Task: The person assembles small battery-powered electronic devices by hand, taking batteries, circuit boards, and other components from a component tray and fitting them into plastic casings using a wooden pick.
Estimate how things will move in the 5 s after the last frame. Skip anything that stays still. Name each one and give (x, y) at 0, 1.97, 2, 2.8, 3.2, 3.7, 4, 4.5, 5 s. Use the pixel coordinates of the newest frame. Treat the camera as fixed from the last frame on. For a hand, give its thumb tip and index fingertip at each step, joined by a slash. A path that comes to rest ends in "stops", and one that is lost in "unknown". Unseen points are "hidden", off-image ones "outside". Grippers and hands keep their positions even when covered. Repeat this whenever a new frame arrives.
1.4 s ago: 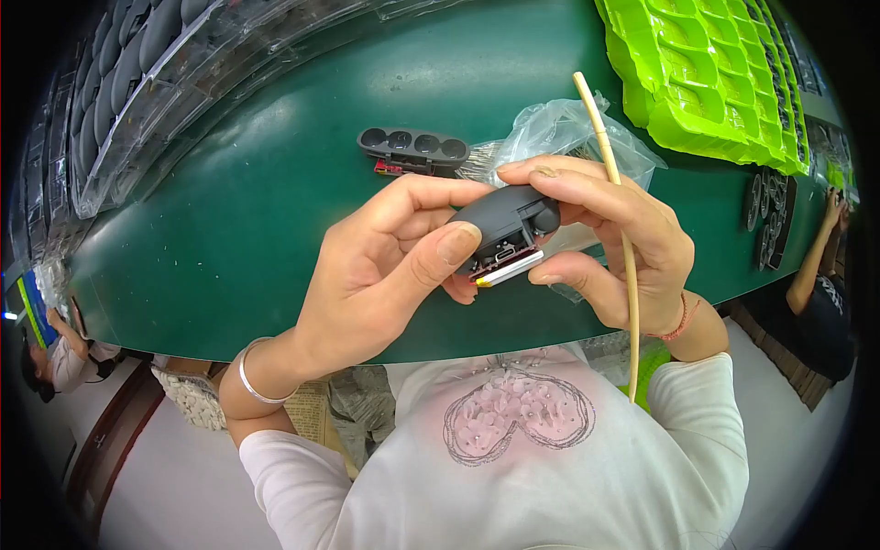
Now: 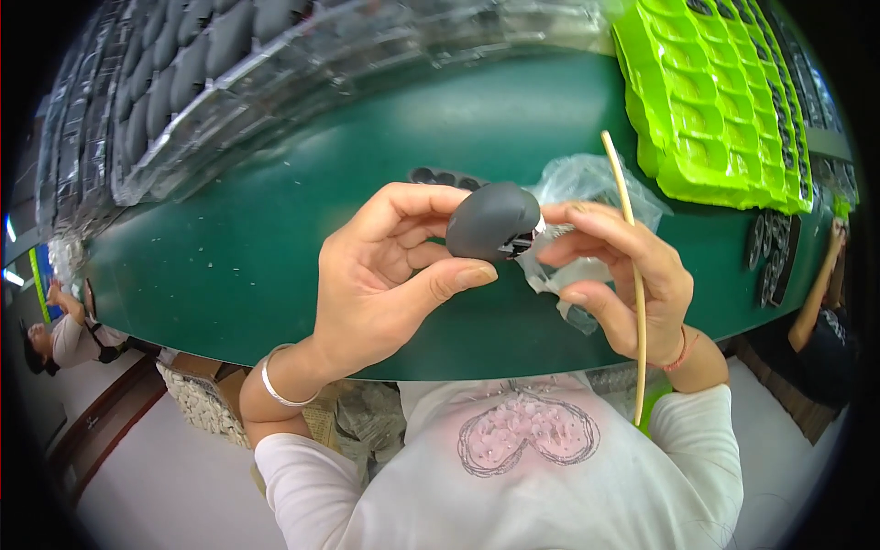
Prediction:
earbud case insert with red circuit board and battery: hidden hidden hidden outside (556, 242) (555, 262) stops
left hand: (481, 276)/(476, 205) outside outside outside (511, 253)/(529, 229) (523, 284)/(520, 244) (517, 298)/(523, 236) (497, 276)/(507, 252) (507, 299)/(510, 261)
right hand: (565, 290)/(566, 213) (572, 270)/(563, 225) (571, 271)/(563, 225) (586, 265)/(587, 210) (560, 280)/(577, 202) (568, 290)/(577, 217) (567, 293)/(576, 220) stops

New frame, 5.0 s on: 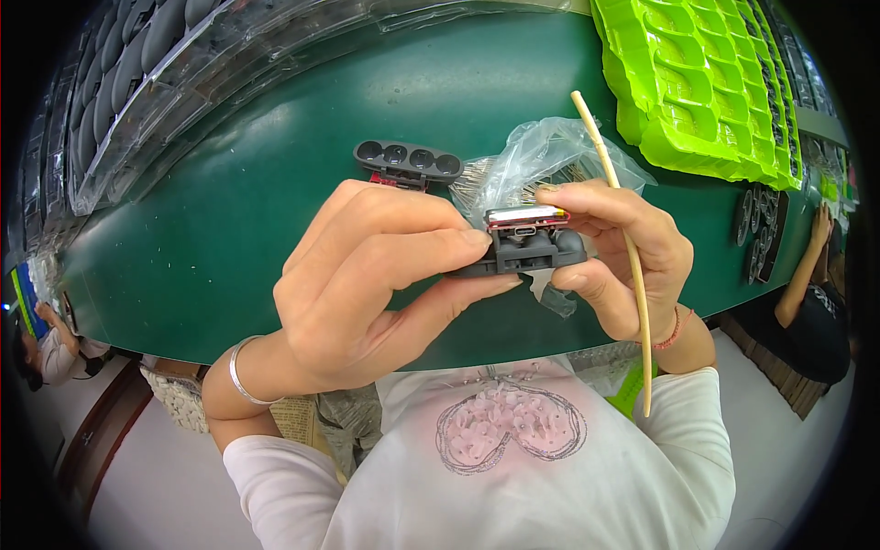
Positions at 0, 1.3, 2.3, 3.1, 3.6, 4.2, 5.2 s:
earbud case insert with red circuit board and battery: (523, 242) (521, 244) (509, 242) (508, 240) (507, 231) (504, 234) (490, 244)
left hand: (473, 284)/(471, 243) (435, 257)/(462, 245) (466, 276)/(461, 219) (467, 269)/(458, 219) (462, 250)/(458, 218) (455, 249)/(459, 214) (469, 284)/(456, 207)
right hand: (540, 280)/(551, 194) (534, 273)/(553, 210) (532, 286)/(548, 204) (532, 281)/(545, 203) (540, 276)/(548, 194) (538, 280)/(546, 194) (519, 284)/(552, 189)

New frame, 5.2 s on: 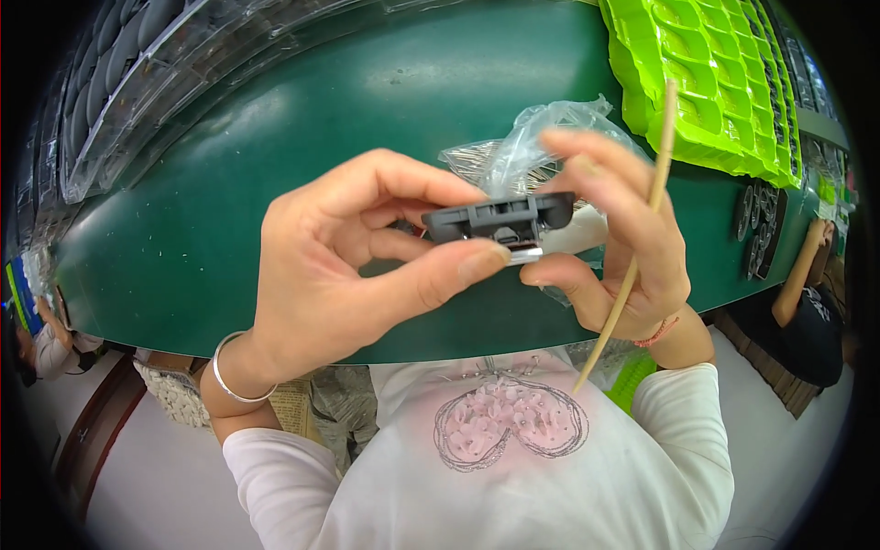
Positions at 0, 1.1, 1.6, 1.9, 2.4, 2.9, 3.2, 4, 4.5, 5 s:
earbud case insert with red circuit board and battery: (413, 139) (413, 139) (413, 139) (413, 139) (413, 139) (413, 139) (413, 139) (413, 139) (413, 139) (402, 215)
earbud case insert with red circuit board and battery: (499, 225) (514, 238) (517, 244) (511, 242) (505, 243) (500, 244) (500, 244) (495, 231) (341, 141) (369, 126)
left hand: (476, 267)/(463, 188) (485, 287)/(485, 193) (497, 300)/(485, 196) (495, 303)/(483, 206) (486, 288)/(471, 229) (489, 285)/(473, 239) (485, 286)/(474, 235) (469, 268)/(452, 184) (354, 134)/(345, 100) (404, 233)/(408, 164)
right hand: (527, 269)/(566, 169) (531, 271)/(559, 196) (533, 283)/(561, 204) (532, 284)/(555, 203) (530, 269)/(550, 202) (527, 263)/(554, 222) (528, 264)/(552, 223) (545, 271)/(571, 190) (572, 232)/(571, 178) (571, 226)/(564, 189)

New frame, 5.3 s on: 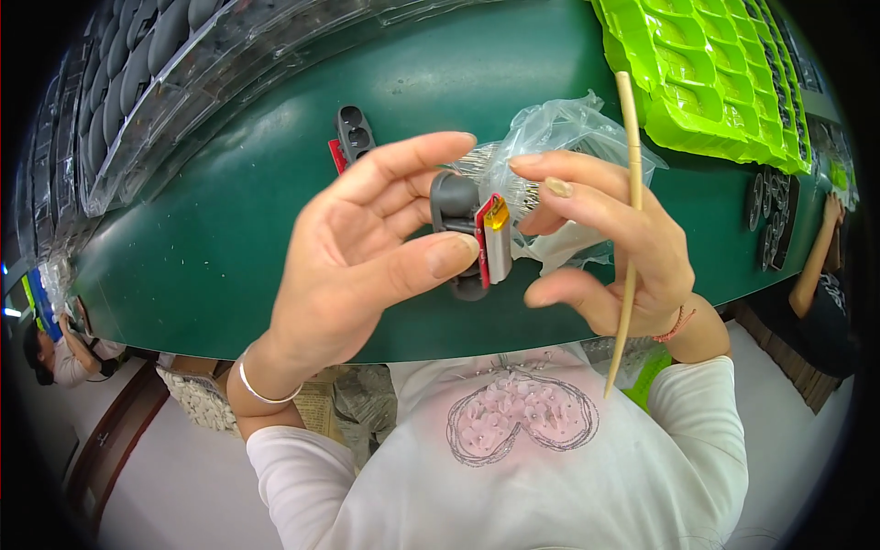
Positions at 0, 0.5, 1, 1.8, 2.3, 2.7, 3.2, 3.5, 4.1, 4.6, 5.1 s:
wooden pick: (634, 236) (616, 236) (623, 234) (639, 234) (628, 239) (626, 239) (639, 234) (654, 239) (656, 239) (638, 253) (758, 154)
earbud case insert with red circuit board and battery: (469, 236) (480, 234) (489, 266) (519, 245) (511, 257) (508, 258) (510, 242) (512, 241) (512, 242) (534, 331) (468, 233)
left hand: (472, 249)/(456, 146) (461, 223)/(459, 146) (469, 214)/(503, 201) (500, 281)/(509, 202) (483, 297)/(481, 212) (500, 290)/(488, 211) (477, 281)/(473, 201) (482, 279)/(478, 206) (498, 276)/(491, 206) (503, 333)/(525, 239) (460, 281)/(465, 192)
right hand: (534, 290)/(542, 192) (518, 311)/(521, 203) (515, 298)/(525, 221) (534, 276)/(546, 209) (528, 285)/(542, 224) (527, 296)/(535, 219) (539, 255)/(547, 194) (551, 249)/(569, 198) (552, 255)/(567, 204) (570, 297)/(558, 284) (703, 63)/(705, 42)

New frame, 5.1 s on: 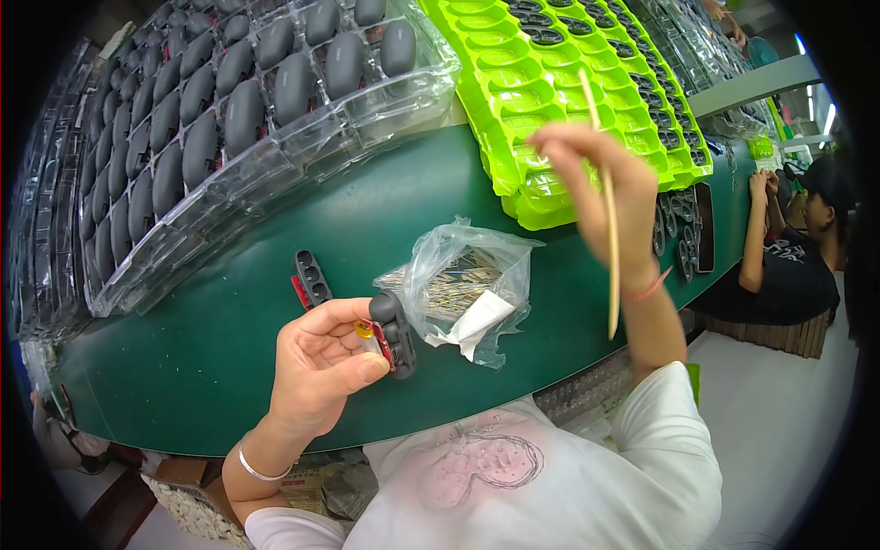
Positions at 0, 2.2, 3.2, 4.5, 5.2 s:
wooden pick: (609, 206) (497, 299) (503, 310) (496, 318) (486, 327)
earbud case insert with red circuit board and battery: (386, 335) (377, 318) (394, 335) (405, 355) (405, 356)
dark gray oval case lid: hidden (430, 299) (430, 306) (420, 327) (406, 330)
left hand: (383, 365)/(386, 308) (368, 339)/(384, 281) (383, 368)/(392, 297) (405, 390)/(395, 326) (427, 389)/(371, 313)
right hand: (547, 155)/(546, 136) (436, 330)/(414, 261) (436, 348)/(415, 269) (434, 371)/(403, 296) (433, 379)/(407, 305)

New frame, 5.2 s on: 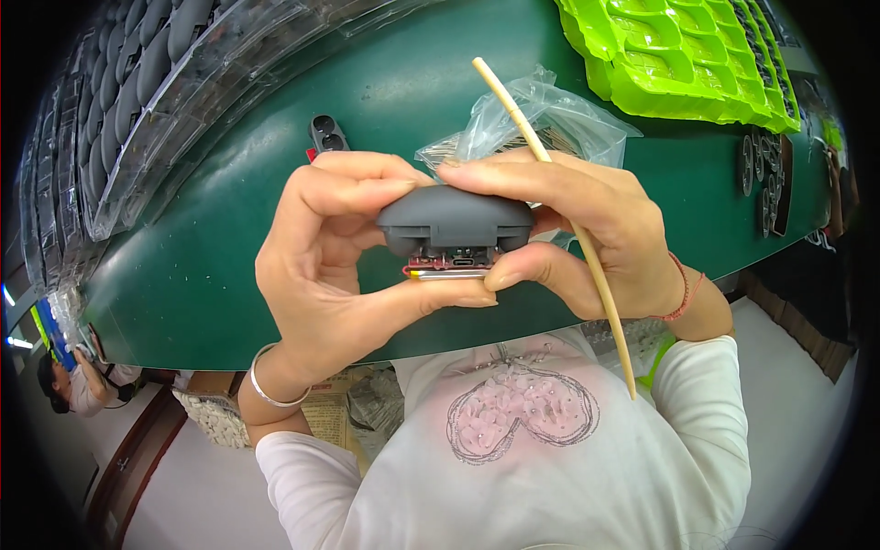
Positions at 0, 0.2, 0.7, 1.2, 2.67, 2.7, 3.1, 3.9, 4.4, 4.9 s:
wooden pick: (575, 220) (577, 222) (570, 185) (581, 183) (631, 199) (632, 199) (642, 202) (629, 206) (624, 205) (632, 189)
earbud case insert with red circuit board and battery: (451, 252) (453, 274) (397, 225) (400, 221) (452, 273) (453, 273) (453, 273) (454, 273) (454, 274) (443, 269)
dark gray oval case lid: (455, 213) (455, 239) (391, 185) (395, 181) (453, 231) (454, 231) (454, 230) (454, 229) (452, 232) (440, 225)
left hand: (476, 302)/(405, 185) (476, 312)/(433, 218) (434, 252)/(363, 168) (440, 248)/(368, 165) (486, 312)/(435, 209) (486, 314)/(435, 209) unknown
right hand: (488, 289)/(460, 176) (501, 298)/(472, 189) (539, 176)/(546, 160) (541, 173)/(539, 158) (522, 256)/(542, 217) (522, 256)/(543, 217) (532, 253)/(557, 215) (523, 258)/(546, 220) (511, 257)/(536, 221) (734, 217)/(525, 79)

